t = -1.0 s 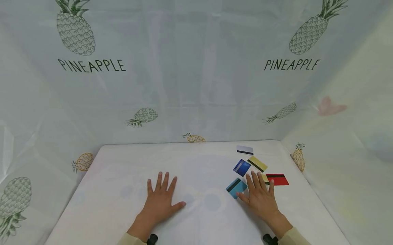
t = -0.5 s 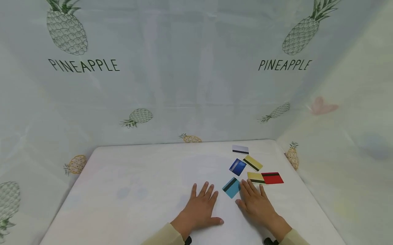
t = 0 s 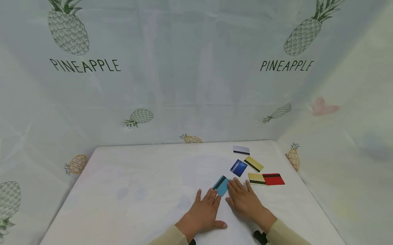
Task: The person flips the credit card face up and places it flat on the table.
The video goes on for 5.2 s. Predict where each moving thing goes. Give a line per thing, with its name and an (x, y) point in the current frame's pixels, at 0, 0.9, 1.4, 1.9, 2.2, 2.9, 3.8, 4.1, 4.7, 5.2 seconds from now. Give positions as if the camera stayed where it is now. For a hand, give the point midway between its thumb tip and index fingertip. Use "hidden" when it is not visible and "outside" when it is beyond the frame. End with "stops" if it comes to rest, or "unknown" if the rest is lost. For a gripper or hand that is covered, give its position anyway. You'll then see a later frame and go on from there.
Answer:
teal card: (222, 186) (182, 183) stops
left hand: (225, 213) (178, 199) (176, 188) (176, 187) (177, 187) (176, 187) (178, 183) (183, 184) (184, 184) (178, 183)
right hand: (230, 194) (189, 198) (190, 186) (190, 186) (190, 186) (190, 186) (189, 184) (187, 185) (185, 185) (185, 182)

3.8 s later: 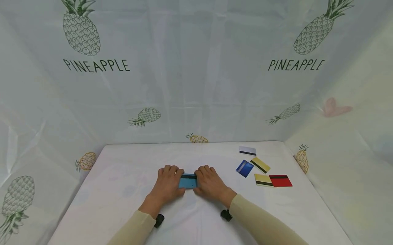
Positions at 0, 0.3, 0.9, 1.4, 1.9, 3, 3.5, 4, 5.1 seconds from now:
teal card: (188, 181) (189, 181) (188, 180) (188, 180) (185, 178) (182, 178) (182, 178) (180, 176) (174, 167)
left hand: (184, 183) (189, 183) (190, 184) (185, 182) (177, 181) (174, 181) (176, 186) (182, 192) (177, 185)
right hand: (195, 183) (193, 184) (191, 184) (191, 181) (192, 180) (190, 180) (190, 184) (186, 189) unknown

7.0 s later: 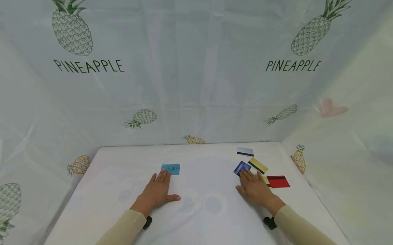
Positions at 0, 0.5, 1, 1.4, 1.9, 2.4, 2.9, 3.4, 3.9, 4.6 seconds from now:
dark blue card: (242, 169) (233, 171) (217, 174) (204, 178) (198, 181) (198, 189) (191, 192) stops
left hand: (174, 188) (175, 187) (178, 189) (193, 199) (199, 205) (194, 206) (189, 208) (189, 195) stops
right hand: (241, 183) (233, 185) (217, 190) (204, 194) (197, 198) (193, 207) (196, 201) (201, 193) stops

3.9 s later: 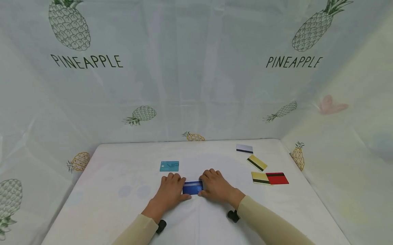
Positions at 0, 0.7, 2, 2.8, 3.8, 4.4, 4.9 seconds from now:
dark blue card: (193, 188) (192, 188) (192, 187) (191, 185) (181, 184) (172, 185) (169, 183)
left hand: (188, 192) (188, 193) (190, 189) (191, 188) (175, 188) (163, 188) (160, 187)
right hand: (200, 190) (200, 190) (194, 190) (194, 188) (188, 187) (180, 188) (177, 186)

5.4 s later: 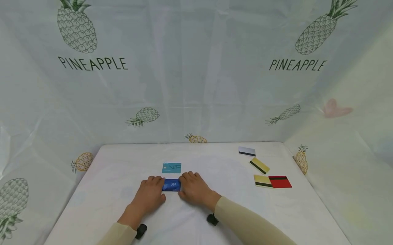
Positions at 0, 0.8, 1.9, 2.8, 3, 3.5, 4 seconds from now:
silver card: (247, 151) (247, 151) (247, 151) (241, 152) (232, 155) (210, 171) (200, 187)
right hand: (179, 189) (177, 196) (229, 176) (238, 164) (230, 167) (211, 188) (202, 206)

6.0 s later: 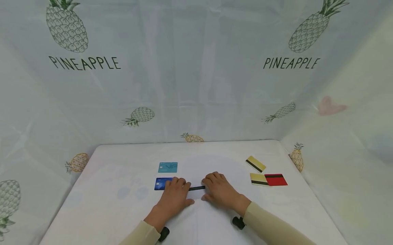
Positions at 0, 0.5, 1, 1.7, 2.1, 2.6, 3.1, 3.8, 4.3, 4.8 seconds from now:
left hand: (192, 197) (192, 197) (191, 197) (191, 195) (194, 193) (198, 193) (198, 193) (193, 192) (190, 189) (189, 188)

